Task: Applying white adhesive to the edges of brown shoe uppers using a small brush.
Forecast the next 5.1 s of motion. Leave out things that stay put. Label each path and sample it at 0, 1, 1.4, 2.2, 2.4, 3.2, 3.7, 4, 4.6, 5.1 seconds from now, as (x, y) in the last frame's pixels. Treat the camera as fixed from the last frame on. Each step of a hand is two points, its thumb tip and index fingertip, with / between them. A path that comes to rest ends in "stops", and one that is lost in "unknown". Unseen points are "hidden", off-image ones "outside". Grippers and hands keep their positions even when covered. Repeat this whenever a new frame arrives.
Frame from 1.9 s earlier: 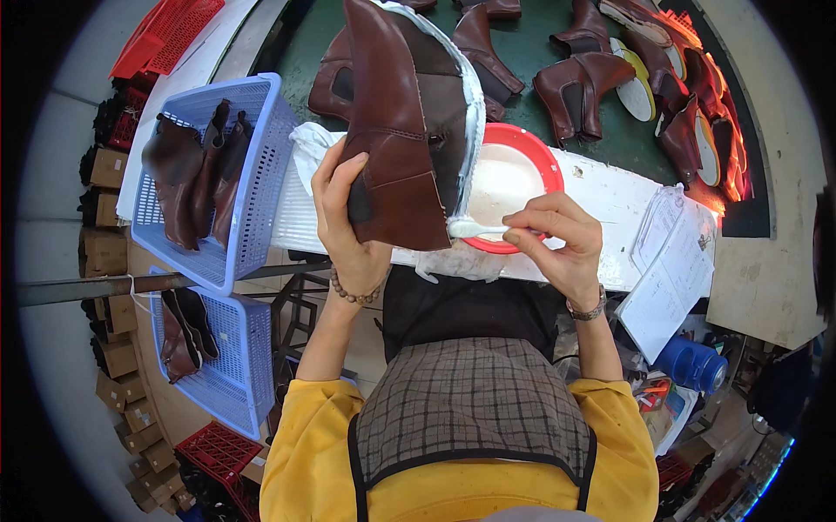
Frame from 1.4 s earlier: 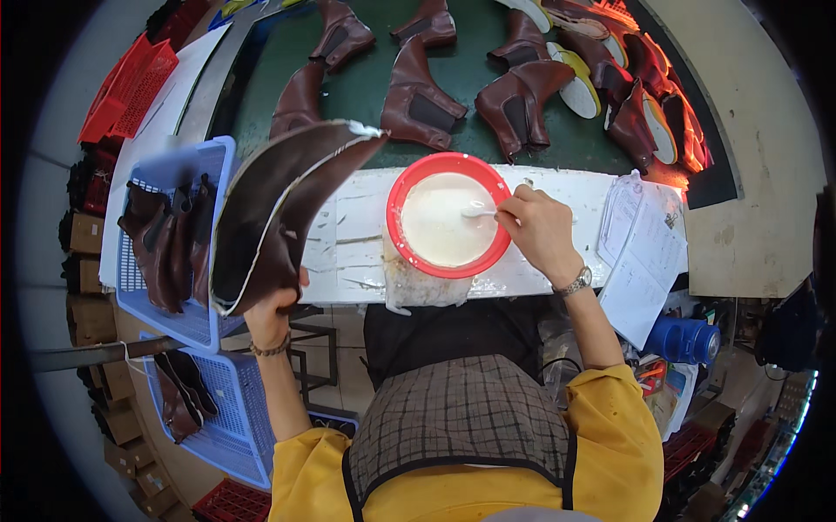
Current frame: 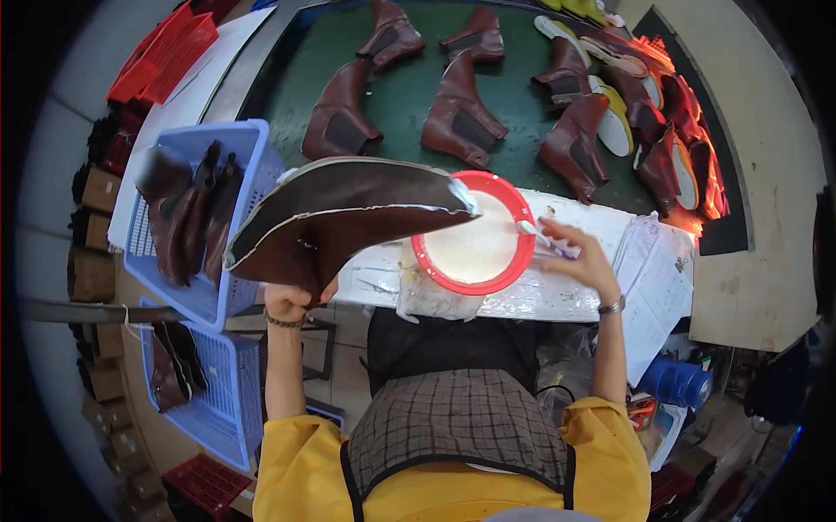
small white glue brush: (546, 239) (502, 235) (477, 227) (569, 197) (568, 199) (588, 204) (573, 192) (579, 193) (529, 230) (523, 238)
brown leather boot upper: (337, 224) (387, 265) (424, 293) (288, 76) (285, 42) (362, 117) stops
brown leather boot upper: (170, 369) (170, 369) (170, 369) (170, 369) (170, 369) (170, 369) (169, 384) (173, 390) (362, 246) (349, 241)
left hand: (301, 304)/(312, 238) (318, 328)/(343, 270) (349, 333)/(394, 276) (263, 138)/(302, 109) (273, 73)/(287, 66) (171, 168)/(173, 160) (192, 373)/(185, 369) (171, 417)/(163, 410) (366, 288)/(350, 245) (353, 221)/(348, 201)
right hand: (550, 245)/(553, 211) (524, 240)/(523, 222) (501, 226)/(493, 207) (568, 214)/(559, 214) (567, 219)/(559, 218) (578, 214)/(573, 210) (575, 207)/(566, 208) (578, 212)/(569, 212) (549, 239)/(547, 229) (544, 247)/(543, 239)

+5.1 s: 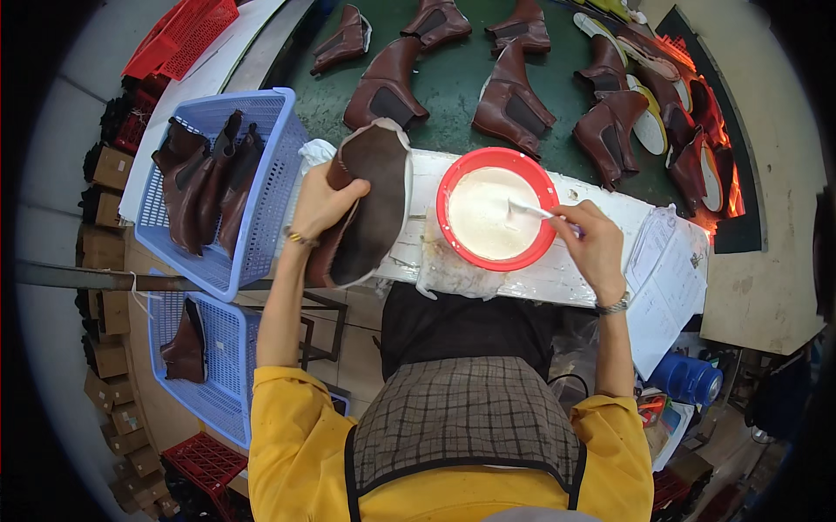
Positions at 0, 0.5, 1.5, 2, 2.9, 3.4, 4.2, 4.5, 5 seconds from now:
small white glue brush: (536, 211) (506, 187) (540, 208) (506, 175) (524, 206) (509, 201) (452, 201) (492, 206) (568, 179)
brown leather boot upper: (363, 206) (400, 238) (377, 204) (423, 207) (377, 182) (378, 244) (454, 292) (429, 276) (390, 180)
left hand: (368, 187)/(363, 169) (394, 215)/(401, 176) (363, 267)/(358, 199) (395, 289)/(389, 237) (341, 275)/(354, 205) (286, 308)/(314, 248) (361, 317)/(433, 296) (341, 325)/(392, 248) (369, 275)/(345, 192)
right hand: (556, 222)/(556, 214) (524, 199)/(524, 185) (559, 219)/(561, 213) (523, 190)/(523, 181) (541, 210)/(543, 203) (528, 212)/(529, 198) (486, 193)/(481, 177) (510, 201)/(509, 186) (575, 196)/(575, 184)

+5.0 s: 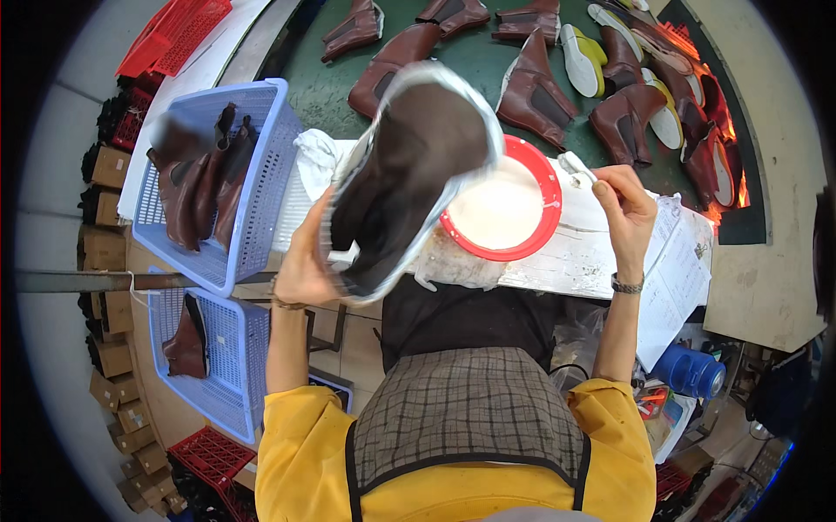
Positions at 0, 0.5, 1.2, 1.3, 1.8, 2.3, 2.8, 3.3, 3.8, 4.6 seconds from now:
small white glue brush: (584, 172) (488, 211) (595, 173) (595, 174) (599, 187) (599, 181) (591, 173) stops
brown leather boot upper: (387, 65) (387, 65) (387, 65) (387, 65) (387, 65) (387, 65) (404, 71) (434, 73) stops
brown leather boot upper: (402, 176) (373, 113) (325, 29) (322, 30) (314, 26) (313, 60) (317, 76) stops
left hand: (378, 273)/(351, 186) (385, 197)/(378, 162) (320, 63)/(333, 57) (316, 62)/(329, 55) (310, 48)/(317, 45) (346, 90)/(298, 87) (399, 105)/(345, 90) (403, 124)/(375, 99) (348, 216)/(350, 210) (343, 232)/(351, 237)
right hand: (590, 190)/(590, 178) (517, 219)/(517, 202) (594, 190)/(586, 192) (590, 193)/(585, 194) (589, 204)/(589, 203) (585, 199)/(586, 197) (581, 194)/(584, 191) (584, 190)/(584, 189) (580, 192)/(581, 191) (576, 194)/(579, 192)

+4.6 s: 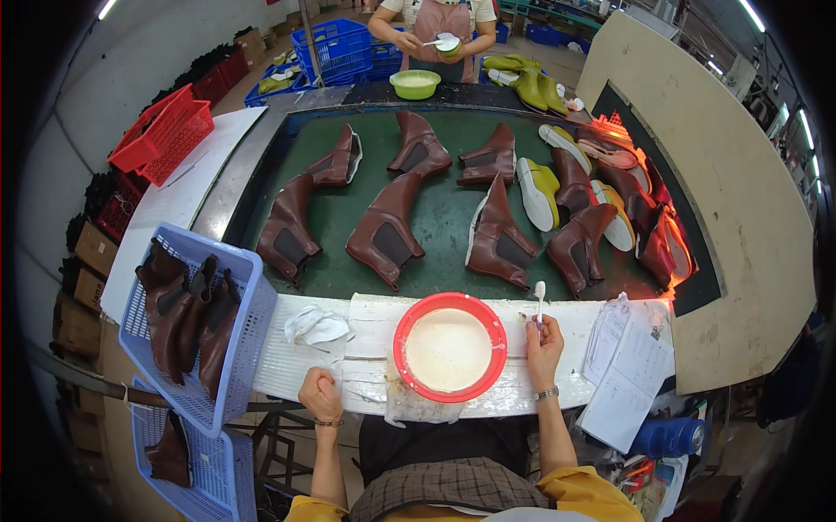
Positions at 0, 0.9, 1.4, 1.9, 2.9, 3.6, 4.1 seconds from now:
small white glue brush: (539, 301) (555, 293) (554, 296) (551, 304) (464, 356) (488, 351) (495, 342)
brown leather boot upper: (170, 453) (170, 453) (183, 459) outside (391, 420) (337, 352) (344, 348)
left hand: (321, 378)/(328, 381) (187, 446)/(183, 440) (190, 455)/(173, 439) (202, 492)/(156, 496) (397, 400)/(393, 387) (336, 332)/(300, 293) (338, 403)/(315, 346)
right hand: (529, 324)/(532, 322) (548, 308)/(548, 306) (543, 315)/(543, 316) (556, 319)/(541, 322) (488, 357)/(487, 347) (502, 352)/(505, 349) (513, 348)/(518, 335)

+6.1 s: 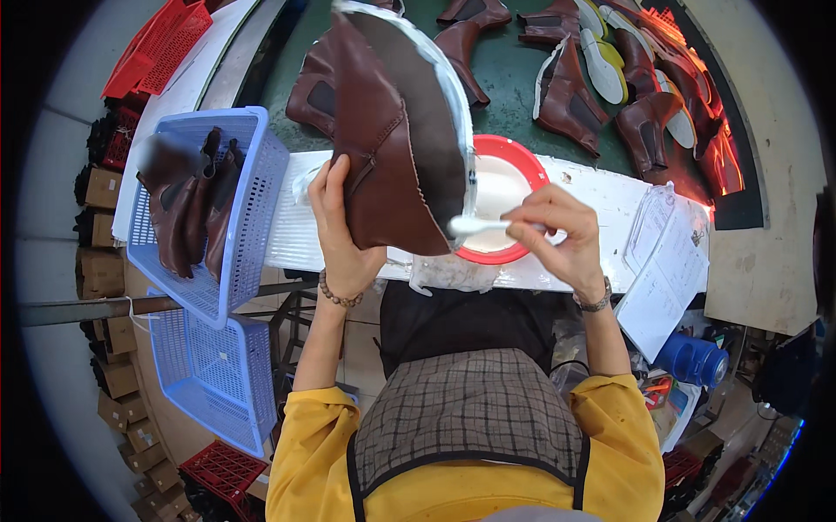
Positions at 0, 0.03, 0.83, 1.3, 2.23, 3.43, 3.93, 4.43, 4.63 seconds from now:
small white glue brush: (486, 226) (490, 213) (522, 177) (516, 194) (499, 200) (555, 204) (563, 228) (570, 221) (574, 216)
brown leather boot upper: (398, 137) (404, 138) (369, 229) (381, 241) (419, 262) (269, 15) (287, 14) (282, 81) (277, 73)
left hand: (385, 216)/(341, 159) (387, 218)/(346, 160) (315, 303)/(345, 236) (328, 317)/(368, 252) (362, 316)/(395, 259) (247, 59)/(268, 55) (262, 32)/(264, 39) (279, 107)/(268, 97) (257, 66)/(252, 58)
right hand: (512, 229)/(511, 214) (515, 219)/(515, 203) (541, 188)/(542, 177) (541, 197)/(540, 182) (519, 193)/(518, 175) (573, 194)/(573, 212) (582, 209)/(573, 228) (585, 201)/(577, 224) (589, 201)/(580, 220)

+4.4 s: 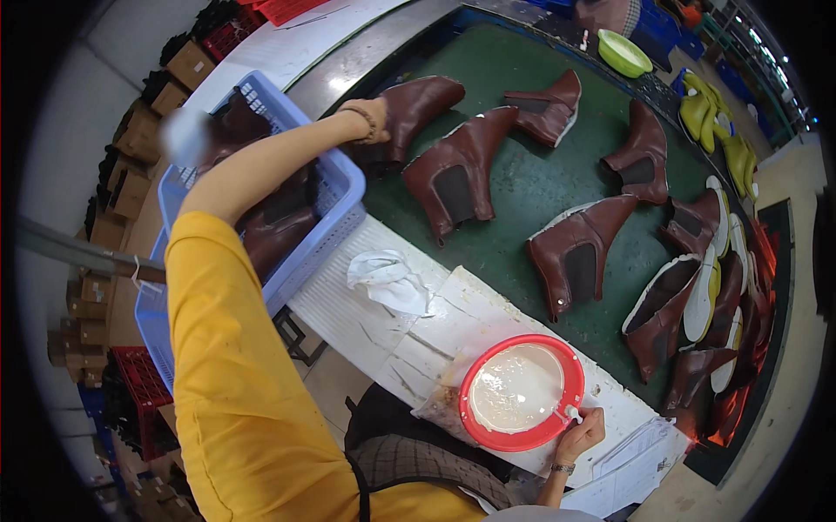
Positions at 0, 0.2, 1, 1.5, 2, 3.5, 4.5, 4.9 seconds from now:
small white glue brush: (575, 415) (580, 411) (614, 388) (559, 407) (579, 396) (555, 397) (591, 369) (545, 414)
brown leather boot upper: hidden hidden (248, 158) (411, 310) (413, 304) (415, 308) (461, 400) (471, 350)
left hand: (384, 134)/(379, 113) (386, 86)/(384, 70) (193, 217)/(194, 197) (389, 309)/(397, 281) (437, 305)/(396, 233) (394, 370)/(401, 296) (398, 434)/(423, 433) (418, 406)/(429, 387)
right hand: (597, 409)/(578, 418) (601, 409)/(582, 415) (613, 408)/(602, 404) (568, 420)/(575, 416) (579, 420)/(590, 412) (567, 411)/(573, 407) (589, 390)/(599, 380) (549, 427)/(564, 422)

